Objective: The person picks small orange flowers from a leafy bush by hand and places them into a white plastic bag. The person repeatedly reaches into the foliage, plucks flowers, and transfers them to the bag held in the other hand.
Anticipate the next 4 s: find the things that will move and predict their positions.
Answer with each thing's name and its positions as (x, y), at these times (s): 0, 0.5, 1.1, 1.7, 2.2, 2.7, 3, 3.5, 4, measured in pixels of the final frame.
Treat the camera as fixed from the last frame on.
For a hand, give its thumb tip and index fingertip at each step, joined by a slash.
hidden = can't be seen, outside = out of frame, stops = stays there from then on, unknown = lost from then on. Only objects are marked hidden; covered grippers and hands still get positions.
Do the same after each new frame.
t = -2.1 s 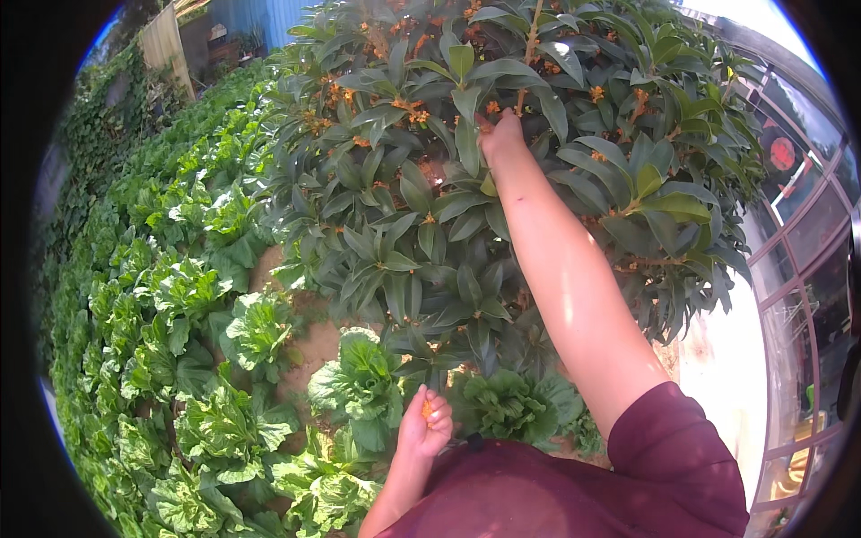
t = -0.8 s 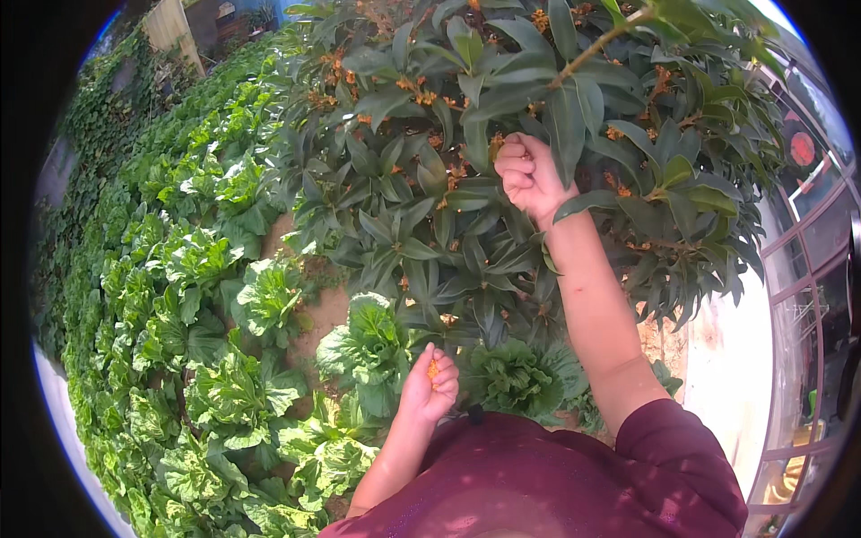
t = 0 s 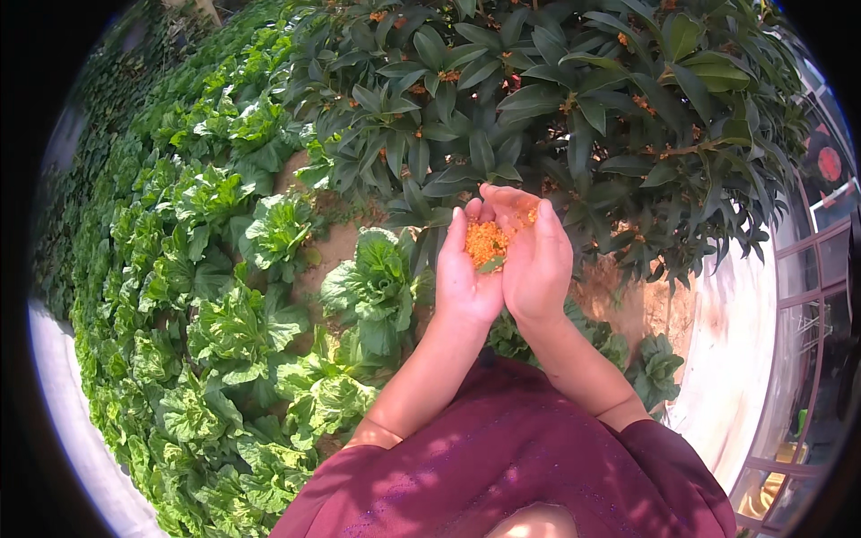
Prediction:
handful of orange flowers: (484, 242) (460, 237) (468, 222) (464, 238) (328, 311) (348, 309) (384, 291) (387, 282) (417, 305)
small green leaf: (491, 265) (466, 261) (473, 241) (478, 186) hidden hidden hidden hidden hidden
left hand: (455, 213)/(474, 205) (441, 204)/(465, 190) (449, 190)/(464, 188) (439, 207)/(452, 204) (309, 277)/(313, 283) (334, 275)/(335, 282) (379, 256)/(380, 265) (389, 252)/(387, 259) (417, 272)/(419, 281)
right hand: (532, 208)/(509, 187) (477, 208)/(469, 193) (484, 250)/(487, 208) (491, 190)/(485, 185) (483, 341)/(466, 314) (511, 258)/(500, 222) (626, 103)/(602, 97) (697, 109)/(689, 101) (605, 80)/(585, 77)

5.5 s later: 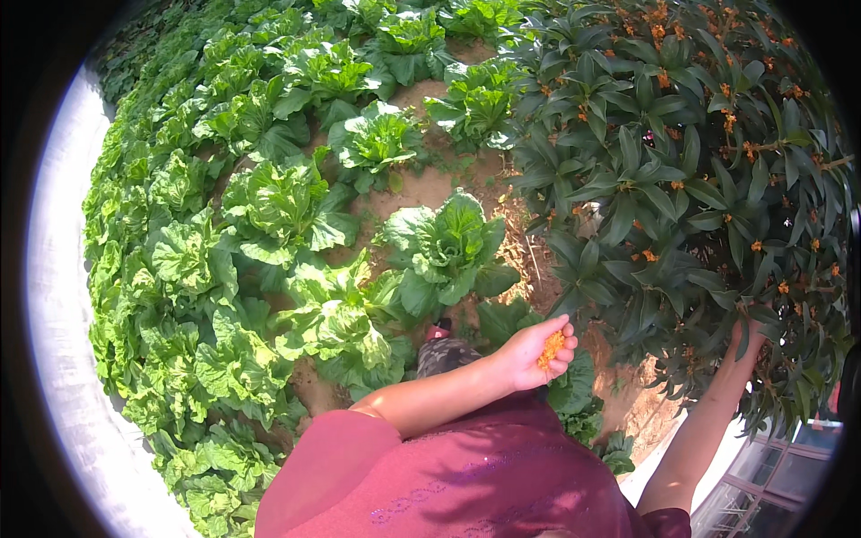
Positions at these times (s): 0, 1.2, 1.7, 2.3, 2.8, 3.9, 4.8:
handful of orange flowers: (550, 350) (597, 435) (632, 490) (669, 478) (691, 468) hidden (771, 369)
left hand: (564, 318)/(566, 331) (613, 420)/(611, 431) (643, 483)/(641, 491) unknown
right hand: (772, 282)/(766, 275) (616, 472)/(605, 480) outside outside (647, 524)/(649, 520) (769, 428)/(776, 421) (784, 378)/(781, 378)

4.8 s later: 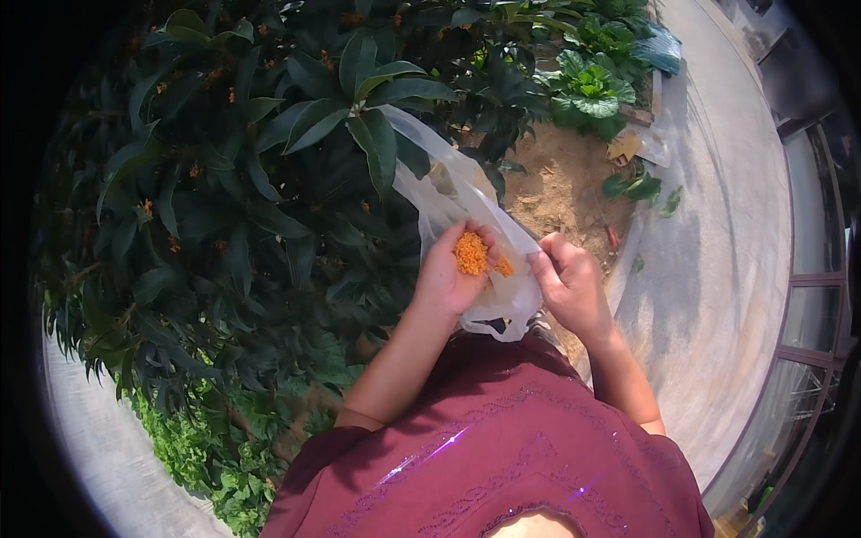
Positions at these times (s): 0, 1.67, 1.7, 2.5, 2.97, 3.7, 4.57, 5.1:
white plastic bag: (482, 242) (451, 229) stops
left hand: (458, 224)/(473, 225) (506, 309)/(527, 246) (511, 315)/(539, 250) (533, 252)/(546, 244) (492, 179)/(514, 198) (532, 187)/(547, 194) (574, 241)/(581, 241) (564, 296)/(574, 292)
right hand: (535, 254)/(537, 256) (540, 410)/(509, 372) (544, 414)/(511, 377) (626, 302)/(624, 317) (633, 259)/(632, 255) (637, 213)/(638, 224) (655, 184)/(655, 194) (617, 153)/(617, 158)

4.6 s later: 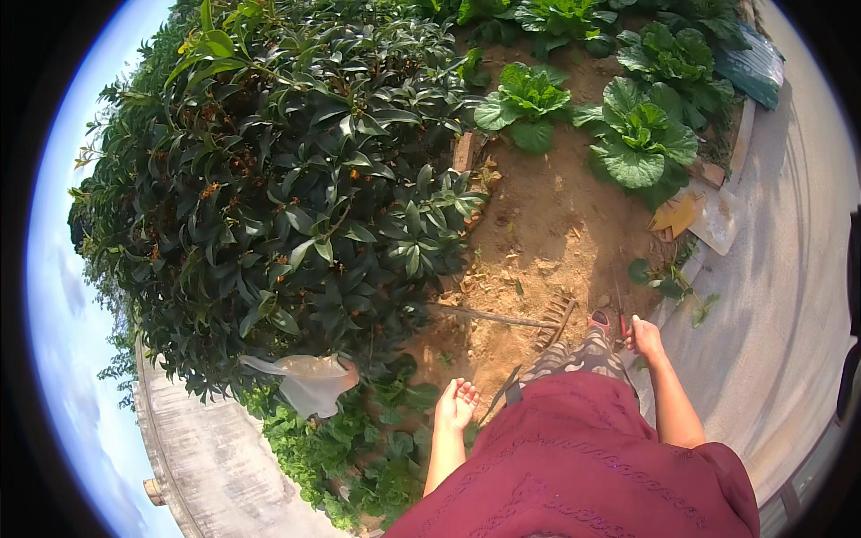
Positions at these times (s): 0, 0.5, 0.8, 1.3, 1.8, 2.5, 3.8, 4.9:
left hand: (452, 380)/(460, 381) (463, 403)/(469, 404) (441, 409)/(454, 414) (476, 270)/(485, 265) (432, 44)/(431, 49) (297, 112)/(301, 103) (331, 112)/(333, 115) (320, 119)/(325, 119)
right hand: (632, 319)/(629, 331) (562, 290)/(566, 293) (517, 322)/(522, 318) (539, 181)/(544, 187) (516, 111)/(520, 118) (416, 84)/(414, 90) (416, 127)/(409, 130) (408, 124)/(416, 129)

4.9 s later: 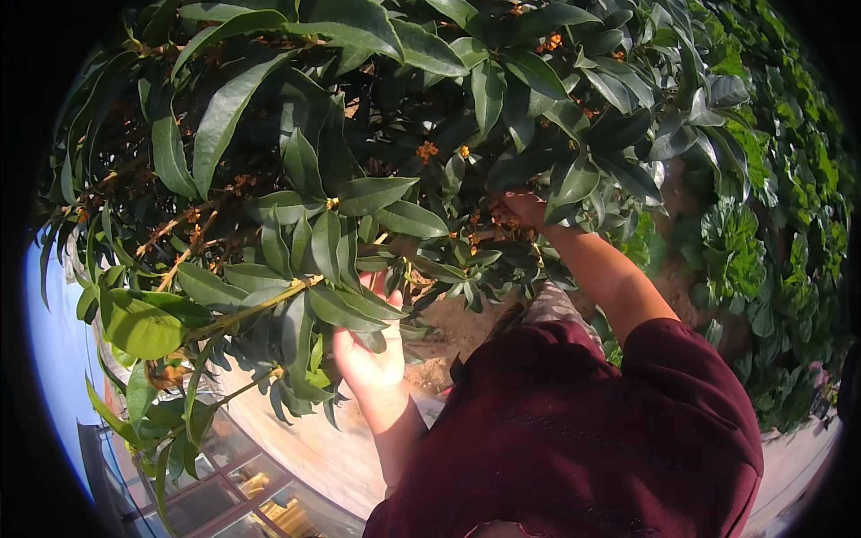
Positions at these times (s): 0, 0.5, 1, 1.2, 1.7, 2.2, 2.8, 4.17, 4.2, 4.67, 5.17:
left hand: (334, 309)/(351, 277) (323, 308)/(336, 275) (340, 291)/(352, 258) (472, 321)/(477, 290) (494, 268)/(485, 239) (501, 271)/(499, 264) (503, 285)/(497, 279) (512, 280)/(508, 287) (512, 280)/(508, 288) (494, 269)/(492, 274) (424, 254)/(416, 240)
right hand: (489, 198)/(490, 205) (507, 178)/(503, 182) (477, 200)/(473, 201) (479, 199)/(475, 201) (480, 214)/(475, 218) (476, 233)/(473, 233) (503, 236)/(495, 245) (471, 205)/(463, 215) (471, 208)/(462, 218) (490, 209)/(479, 215) (538, 207)/(529, 210)

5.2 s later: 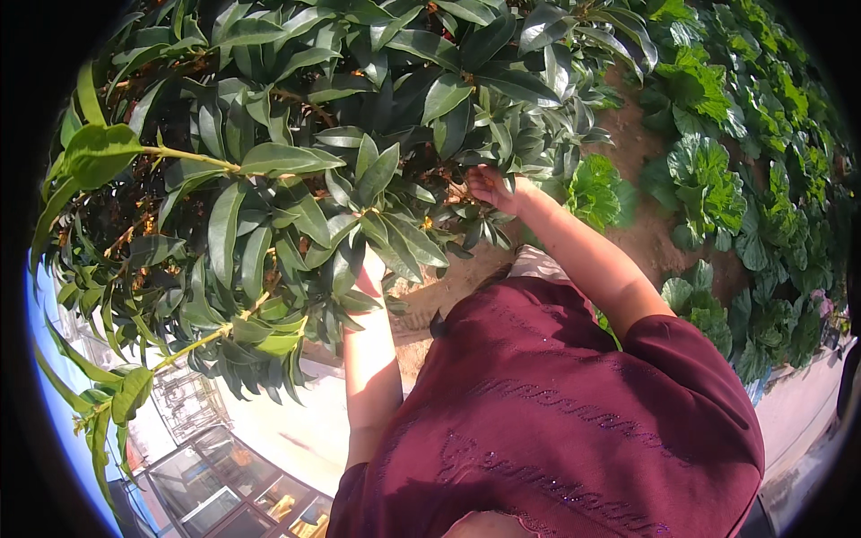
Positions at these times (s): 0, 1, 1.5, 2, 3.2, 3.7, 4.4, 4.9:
left hand: (363, 235)/(353, 223) (418, 253)/(404, 237) (426, 261)/(431, 263) (456, 256)/(472, 267) (278, 247)/(287, 275) (305, 256)/(315, 283) (319, 265)/(323, 289) (373, 241)/(395, 237)
right hand: (475, 170)/(467, 175) (440, 243)/(442, 254) (446, 256)/(444, 260) (462, 236)/(452, 240) (360, 108)/(361, 125) (344, 130)/(358, 126) (424, 221)/(432, 237) (417, 247)/(401, 250)

